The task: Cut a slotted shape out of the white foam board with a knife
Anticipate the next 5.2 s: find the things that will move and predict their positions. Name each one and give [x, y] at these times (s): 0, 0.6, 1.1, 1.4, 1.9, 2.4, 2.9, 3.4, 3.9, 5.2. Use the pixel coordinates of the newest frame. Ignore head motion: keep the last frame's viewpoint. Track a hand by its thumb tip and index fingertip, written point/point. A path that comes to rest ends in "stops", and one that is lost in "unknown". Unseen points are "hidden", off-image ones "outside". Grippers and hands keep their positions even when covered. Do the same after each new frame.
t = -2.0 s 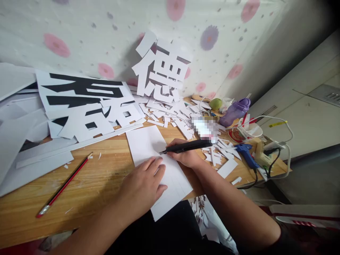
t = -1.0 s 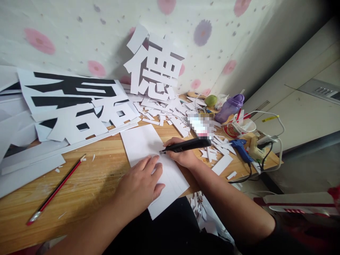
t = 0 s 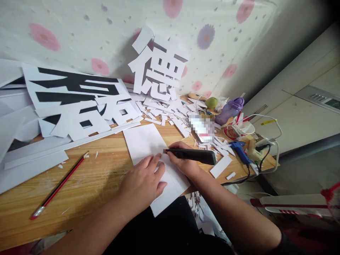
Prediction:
white foam board: [156, 166] [156, 166] [156, 166] [156, 166] [156, 166] [155, 171] [156, 159] [147, 152] [156, 171] [154, 160]
black utility knife: [191, 154] [191, 165] [222, 207] [238, 209] [213, 182] [218, 190] [234, 203] [221, 189] [213, 179] [184, 154]
left hand: [162, 180]/[163, 165] [163, 180]/[162, 165] [161, 179]/[161, 167] [161, 179]/[161, 168] [149, 192]/[146, 175] [136, 172]/[135, 165] [159, 181]/[157, 169] [156, 170]/[151, 162] [154, 197]/[151, 208] [155, 177]/[154, 159]
right hand: [168, 153]/[169, 150] [169, 159]/[170, 157] [189, 191]/[189, 189] [201, 197]/[200, 193] [186, 174]/[185, 173] [193, 181]/[193, 179] [209, 206]/[198, 193] unknown

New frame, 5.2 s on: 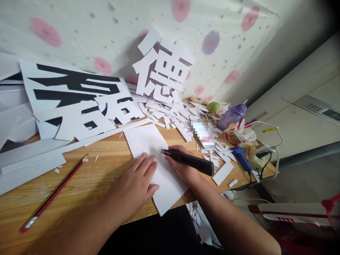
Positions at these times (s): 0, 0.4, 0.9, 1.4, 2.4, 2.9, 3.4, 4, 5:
white foam board: [157, 166] [157, 166] [157, 166] [157, 166] [157, 166] [157, 166] [154, 169] [131, 148] [125, 136]
black utility knife: [189, 160] [187, 162] [190, 172] [204, 191] [224, 236] [223, 185] [215, 193] [185, 163] [190, 165]
left hand: [158, 183]/[156, 164] [157, 184]/[161, 167] [157, 183]/[161, 166] [157, 182]/[160, 166] [157, 181]/[159, 164] [148, 179]/[148, 165] [142, 179]/[131, 162] [143, 200]/[136, 174] [133, 200]/[129, 166]
right hand: [166, 157]/[169, 150] [166, 158]/[166, 151] [170, 166]/[170, 159] [179, 181]/[178, 174] [194, 210]/[193, 200] [197, 177]/[196, 164] [190, 176]/[189, 166] [188, 150]/[178, 145] [166, 204]/[164, 173]

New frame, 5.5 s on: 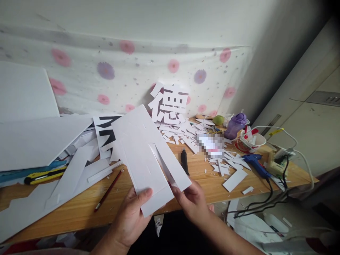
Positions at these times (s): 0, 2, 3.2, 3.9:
white foam board: [148, 157] [155, 193] [143, 154] [152, 164]
black utility knife: [184, 162] [184, 162] [185, 161] [152, 143]
left hand: [154, 190]/[155, 175] [142, 173]/[149, 168] [132, 145]/[133, 141] [138, 144]/[144, 144]
right hand: [173, 188]/[169, 186] [166, 194]/[159, 196] [184, 164]/[179, 151] [156, 152]/[152, 149]

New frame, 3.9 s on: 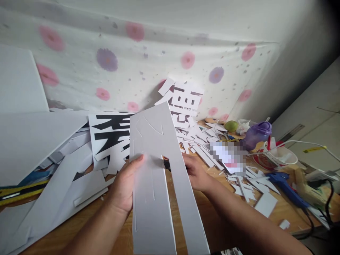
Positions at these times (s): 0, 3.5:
white foam board: [160, 181] [168, 181]
left hand: [145, 158]/[152, 157] [158, 164]/[163, 161]

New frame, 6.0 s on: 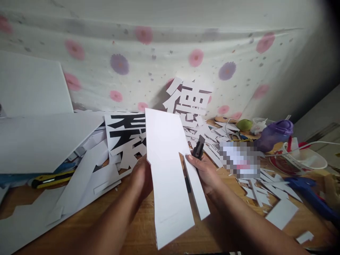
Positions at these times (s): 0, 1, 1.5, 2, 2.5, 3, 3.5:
white foam board: [171, 170] [158, 177] [158, 175] [171, 154] [163, 145] [191, 182] [167, 197]
black utility knife: [197, 154] [188, 162] [190, 161] [202, 153] [199, 154] [235, 167] [220, 162]
right hand: [186, 157]/[184, 159] [179, 169]/[172, 169] [180, 169]/[173, 169] [188, 157]/[187, 153] [188, 153]/[187, 153] [224, 175]/[222, 171] [213, 168]/[213, 166]

